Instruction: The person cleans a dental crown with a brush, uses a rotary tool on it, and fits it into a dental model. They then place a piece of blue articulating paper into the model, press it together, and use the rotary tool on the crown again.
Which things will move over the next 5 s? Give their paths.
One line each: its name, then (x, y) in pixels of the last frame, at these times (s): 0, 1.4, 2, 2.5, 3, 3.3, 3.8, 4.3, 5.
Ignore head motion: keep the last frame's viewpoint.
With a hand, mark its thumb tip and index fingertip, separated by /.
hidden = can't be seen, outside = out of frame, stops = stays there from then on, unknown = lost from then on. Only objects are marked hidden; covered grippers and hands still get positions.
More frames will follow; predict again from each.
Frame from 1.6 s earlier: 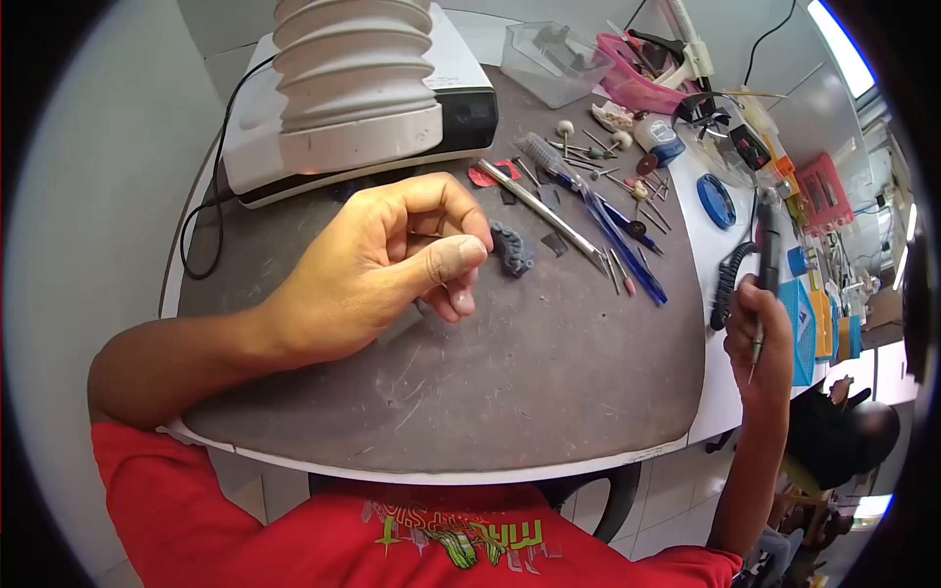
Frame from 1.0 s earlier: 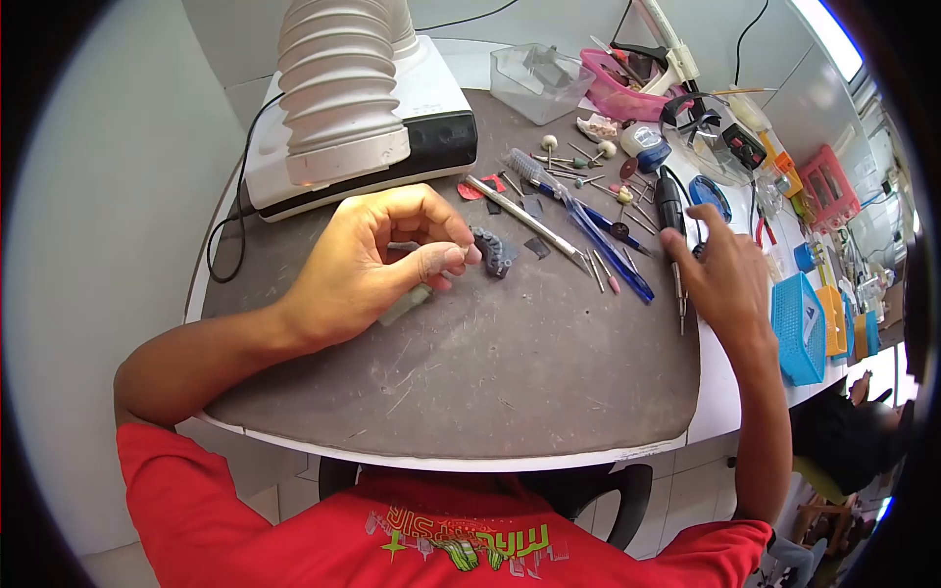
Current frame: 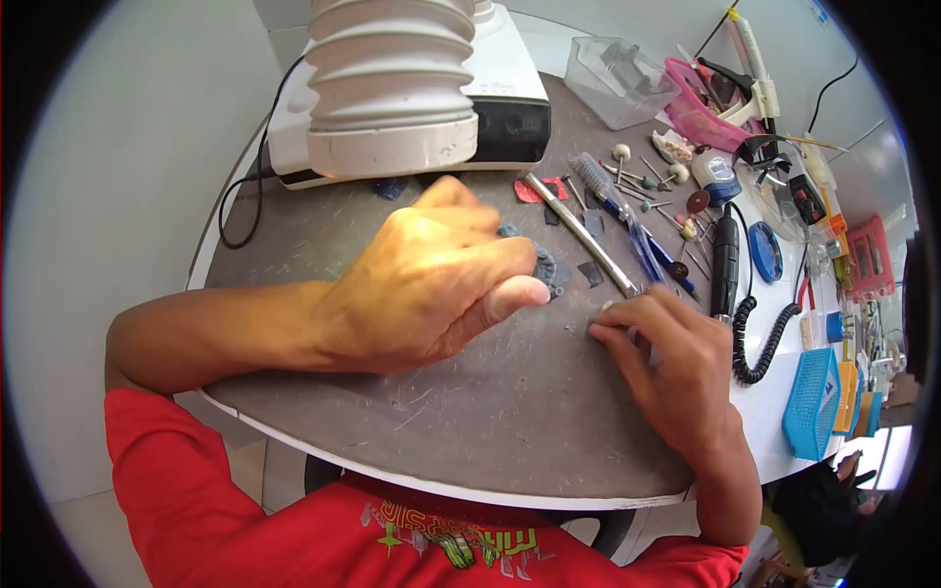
blue and clear toothbrush: (629, 223) (697, 230) (688, 219) (582, 296) (586, 304) (571, 278) (648, 258) (688, 248) (670, 235)
small dental crown: (606, 309) (619, 296) (619, 296) (619, 296) (619, 296) (619, 296) (619, 296) (631, 301) (568, 298)
gray dental model: (544, 266) (539, 272) (543, 250) (535, 248) (545, 243) (531, 245) (532, 235) (537, 278) (537, 278)
left hand: (527, 294)/(483, 289) (501, 267)/(568, 220) (509, 255)/(512, 214) (505, 255)/(487, 235) (506, 250)/(480, 234) (505, 245)/(480, 228) (494, 233)/(485, 211) (512, 287)/(521, 283) (550, 302)/(564, 288)
right hand: (608, 332)/(619, 327) (708, 278)/(712, 237) (688, 290)/(695, 235) (621, 365)/(601, 286) (646, 385)/(615, 308) (624, 346)/(600, 271) (652, 311)/(655, 291) (636, 319)/(648, 311) (621, 289)/(617, 283)

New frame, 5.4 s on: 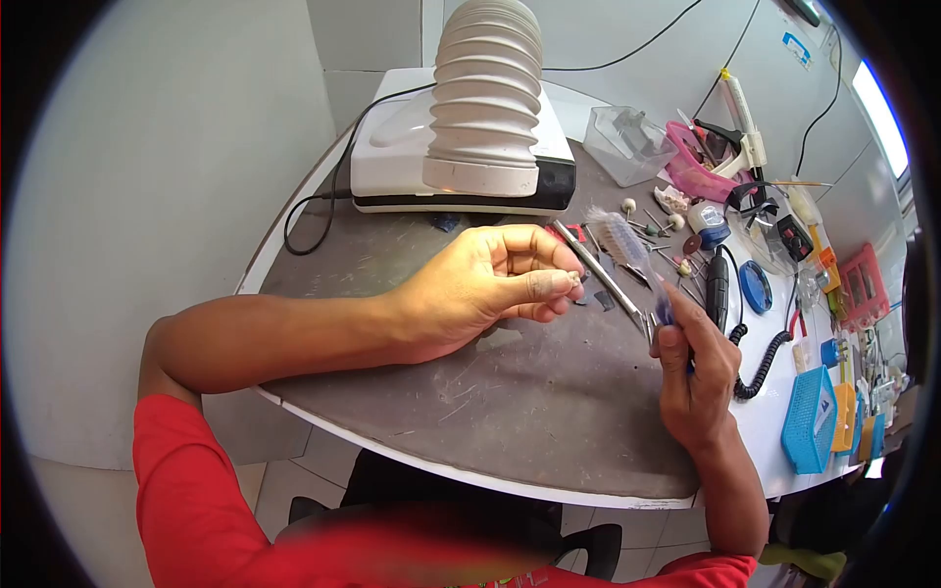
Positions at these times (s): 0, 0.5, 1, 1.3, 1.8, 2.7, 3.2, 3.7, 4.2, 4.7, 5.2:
blue and clear toothbrush: (653, 279) (668, 279) (602, 291) (632, 306) (649, 286) (672, 282) (643, 290) (638, 289) (643, 287) (636, 292) (633, 292)
small dental crown: (576, 278) (565, 262) (558, 251) (553, 245) (557, 249) (557, 245) (558, 241) (564, 245) (560, 242) (566, 249) (560, 250)
left hand: (567, 280)/(575, 277) (568, 261)/(571, 253) (567, 274)/(571, 270) (550, 250)/(556, 247) (550, 253)/(555, 250) (552, 243)/(563, 238) stops
right hand: (662, 323)/(655, 282) (687, 320)/(669, 297) (627, 329)/(613, 287) (663, 333)/(647, 294) (664, 323)/(659, 280) (684, 318)/(683, 273) (661, 324)/(655, 291) (658, 326)/(651, 298) (660, 324)/(655, 295) (658, 325)/(653, 296) (654, 325)/(647, 295)

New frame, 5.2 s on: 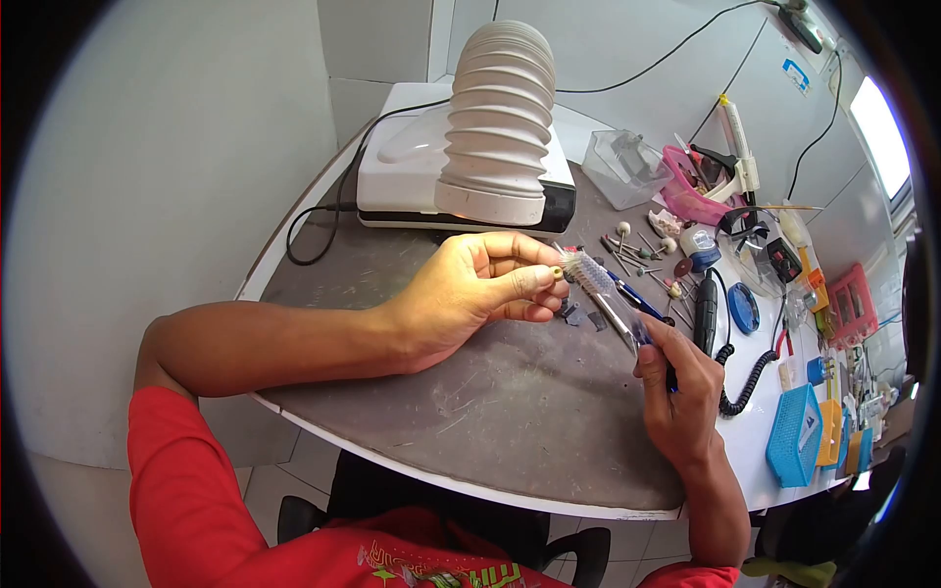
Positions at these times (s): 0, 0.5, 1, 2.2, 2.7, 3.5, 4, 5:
black rotary tool handpiece: (704, 323) (704, 323) (704, 323) (706, 331) (777, 285) (622, 386) (615, 364) (613, 367)
blue and clear toothbrush: (625, 313) (654, 310) (687, 295) (634, 293) stops
small dental crown: (559, 273) (556, 269) (555, 269) (549, 272) (559, 290) (532, 284) stops
left hand: (552, 270)/(562, 268) (549, 263)/(558, 269) (550, 261)/(559, 276) (546, 269)/(553, 264) (551, 283)/(561, 275) (524, 274)/(537, 283) stops
right hand: (645, 345)/(639, 317) (660, 347)/(658, 319) (674, 339)/(690, 297) (696, 338)/(719, 368) (786, 280)/(766, 308) (562, 342)/(582, 319) (561, 333)/(579, 308) (563, 335)/(577, 308)

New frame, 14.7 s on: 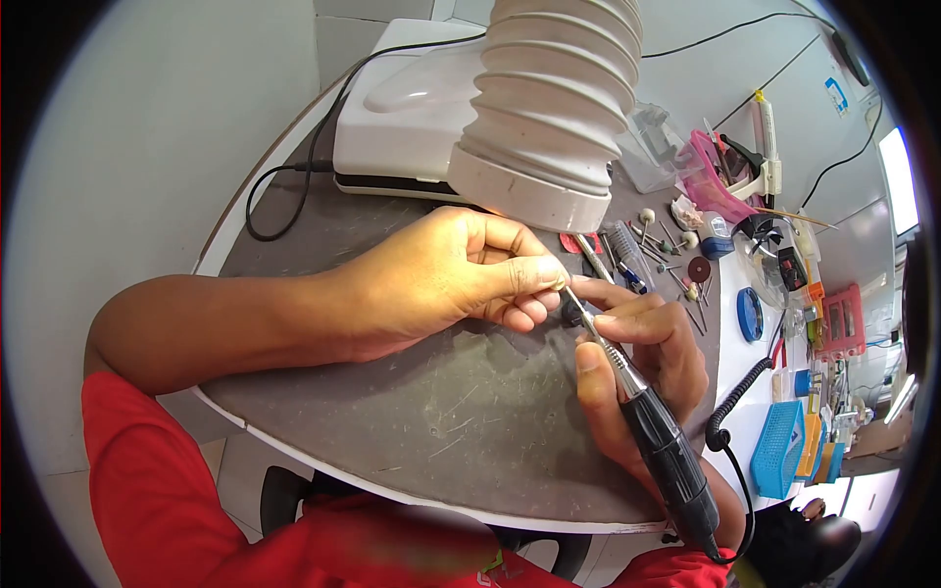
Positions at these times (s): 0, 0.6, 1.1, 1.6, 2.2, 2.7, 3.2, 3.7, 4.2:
black rotary tool handpiece: (648, 420) (651, 417) (655, 418) (688, 409) (777, 392) (745, 425) (681, 418) (669, 420) (665, 423)
small dental crown: (560, 284) (563, 290) (560, 287) (559, 278) (556, 277) (567, 286) (568, 302) (569, 309) (568, 310)
left hand: (561, 266)/(555, 294) (563, 277)/(558, 303) (562, 273)/(557, 299) (553, 263)/(559, 286) (554, 258)/(568, 284) (561, 279)/(568, 274) (572, 303)/(581, 297) (568, 309)/(579, 303) (567, 317)/(575, 307)
right hand: (576, 349)/(607, 326) (575, 351)/(598, 320) (584, 352)/(605, 325) (617, 351)/(639, 322) (767, 381)/(762, 395) (707, 366)/(692, 346) (610, 366)/(640, 340) (596, 373)/(623, 345) (591, 378)/(617, 346)

